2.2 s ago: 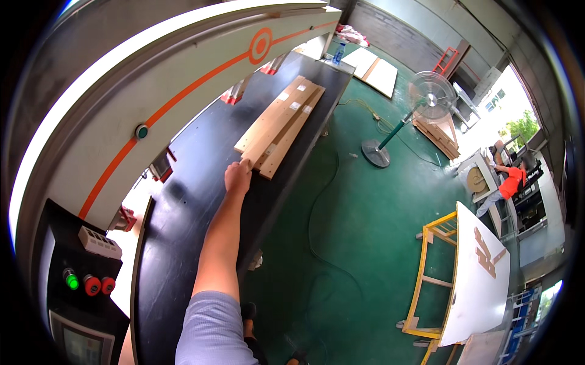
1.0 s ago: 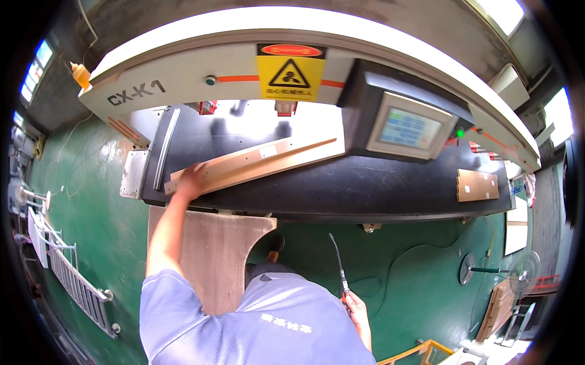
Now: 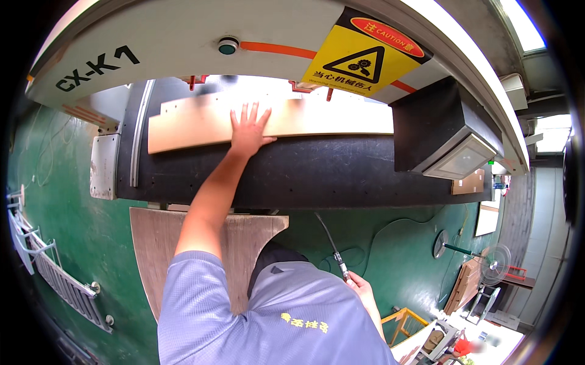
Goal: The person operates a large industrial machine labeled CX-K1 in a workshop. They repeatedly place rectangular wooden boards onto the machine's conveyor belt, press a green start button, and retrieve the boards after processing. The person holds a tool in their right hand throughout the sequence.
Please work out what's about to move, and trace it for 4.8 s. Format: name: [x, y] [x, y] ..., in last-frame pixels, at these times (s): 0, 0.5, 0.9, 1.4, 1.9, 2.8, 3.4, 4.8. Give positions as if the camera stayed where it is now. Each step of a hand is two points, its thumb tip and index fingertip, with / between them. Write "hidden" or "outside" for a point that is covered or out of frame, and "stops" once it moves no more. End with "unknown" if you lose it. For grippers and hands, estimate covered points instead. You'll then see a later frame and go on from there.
wide long wooden board: [270, 120] [271, 94] [265, 87] stops
air blow gun with long nozzle: [343, 267] [341, 285] [335, 291] [331, 291] [330, 288] [332, 275] [344, 254] [330, 278]
left hand: [273, 139]/[268, 107] [263, 106]/[262, 78] [292, 109]/[291, 88] [303, 101]/[292, 83] [301, 100]/[289, 82] [319, 97]/[316, 75] [251, 80]/[256, 77] [243, 182]/[230, 164]
right hand: [346, 281]/[345, 272] [343, 298]/[343, 290] [339, 302]/[338, 295] [335, 298]/[333, 291] [334, 297]/[331, 292] [337, 288]/[333, 281] [346, 269]/[343, 262] [329, 293]/[329, 282]

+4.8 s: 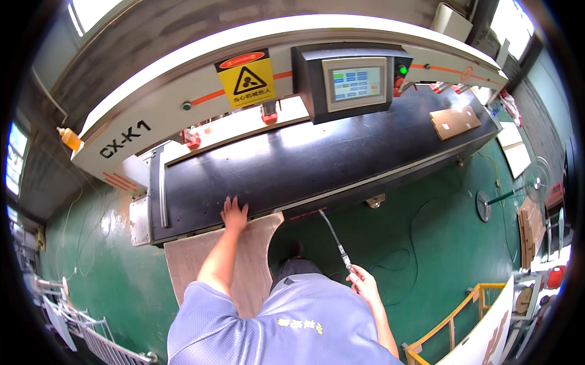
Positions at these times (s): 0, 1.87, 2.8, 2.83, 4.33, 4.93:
air blow gun with long nozzle: [346, 259] [435, 364] [385, 314] [384, 311] [375, 301] [353, 288]
left hand: [246, 206]/[234, 197] [256, 207]/[251, 193] [254, 211]/[250, 197] [255, 212]/[250, 198] [246, 215]/[235, 203] [248, 214]/[236, 202]
right hand: [349, 274]/[348, 266] [437, 362]/outside [389, 323]/[382, 327] [384, 322]/[381, 325] [373, 315]/[372, 309] [354, 304]/[359, 292]

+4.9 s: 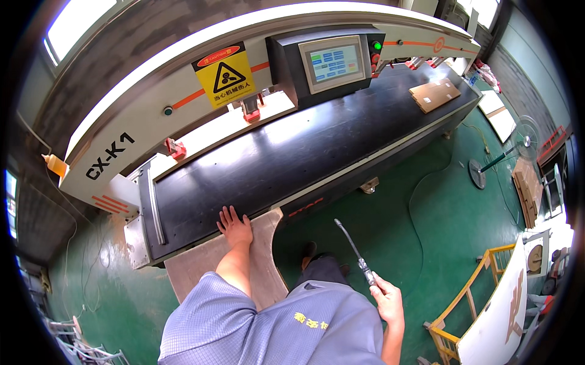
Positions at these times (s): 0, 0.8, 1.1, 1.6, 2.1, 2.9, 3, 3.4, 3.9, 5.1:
air blow gun with long nozzle: [367, 272] [361, 278] [359, 280] [357, 281] [357, 281] [357, 280] [356, 278] [347, 246] [333, 215] [325, 219]
right hand: [371, 288]/[373, 274] [366, 292]/[367, 276] [364, 293]/[365, 277] [362, 293]/[363, 278] [362, 294]/[363, 278] [363, 292]/[363, 277] [362, 291]/[361, 275] [357, 257]/[350, 246] [345, 223]/[337, 215] [330, 228]/[332, 218]

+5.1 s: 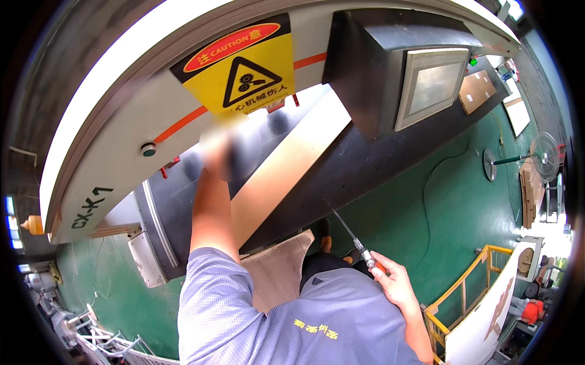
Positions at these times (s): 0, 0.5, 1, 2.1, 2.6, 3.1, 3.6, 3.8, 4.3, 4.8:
narrow wooden strip with drilled holes: hidden [259, 134] [274, 192] [254, 163] [247, 161] [229, 137] hidden hidden hidden hidden
wide long wooden board: [285, 166] [285, 166] [285, 166] [273, 179] [264, 175] [247, 150] [241, 128] [241, 125] [247, 121] [230, 122]
left hand: [242, 135]/[226, 123] [248, 163]/[249, 137] [262, 172]/[280, 162] [290, 179]/[262, 156] [295, 163]/[268, 136] [279, 156]/[262, 133] [250, 135]/[238, 114] [248, 133]/[237, 112] [248, 133]/[237, 113] [149, 147]/[162, 144]

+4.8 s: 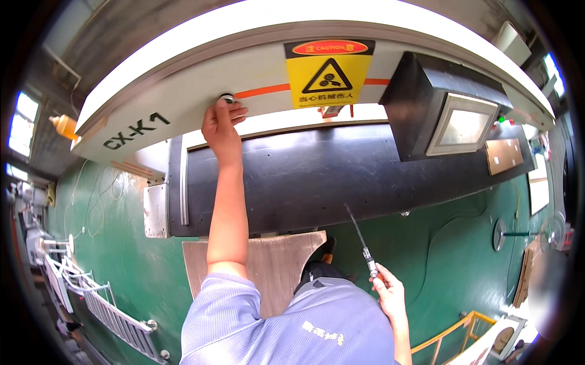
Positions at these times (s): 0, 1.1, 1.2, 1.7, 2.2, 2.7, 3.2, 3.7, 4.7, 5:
air blow gun with long nozzle: [370, 263] [424, 265] [405, 275] [385, 303] [366, 292] [373, 284] [430, 262] [417, 274] [391, 271] [385, 275]
left hand: [221, 102]/[231, 105] [295, 189]/[284, 173] stops
right hand: [373, 280]/[376, 266] [420, 281]/[423, 269] [409, 288]/[408, 276] [398, 312]/[389, 299] [382, 301]/[371, 288] [384, 295]/[378, 282] [432, 278]/[434, 269] [418, 287]/[419, 281] [389, 289]/[395, 273] [384, 291]/[389, 276]

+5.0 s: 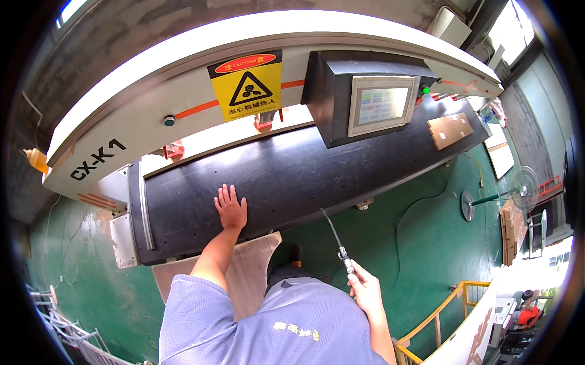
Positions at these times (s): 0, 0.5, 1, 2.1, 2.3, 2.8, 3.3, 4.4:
air blow gun with long nozzle: [346, 261] [346, 262] [342, 264] [336, 269] [336, 268] [334, 269] [333, 269] [333, 262]
right hand: [350, 276]/[351, 262] [348, 277]/[350, 262] [346, 279]/[346, 263] [341, 283]/[342, 267] [341, 284]/[341, 267] [341, 284]/[340, 267] [340, 283]/[339, 266] [341, 276]/[339, 259]

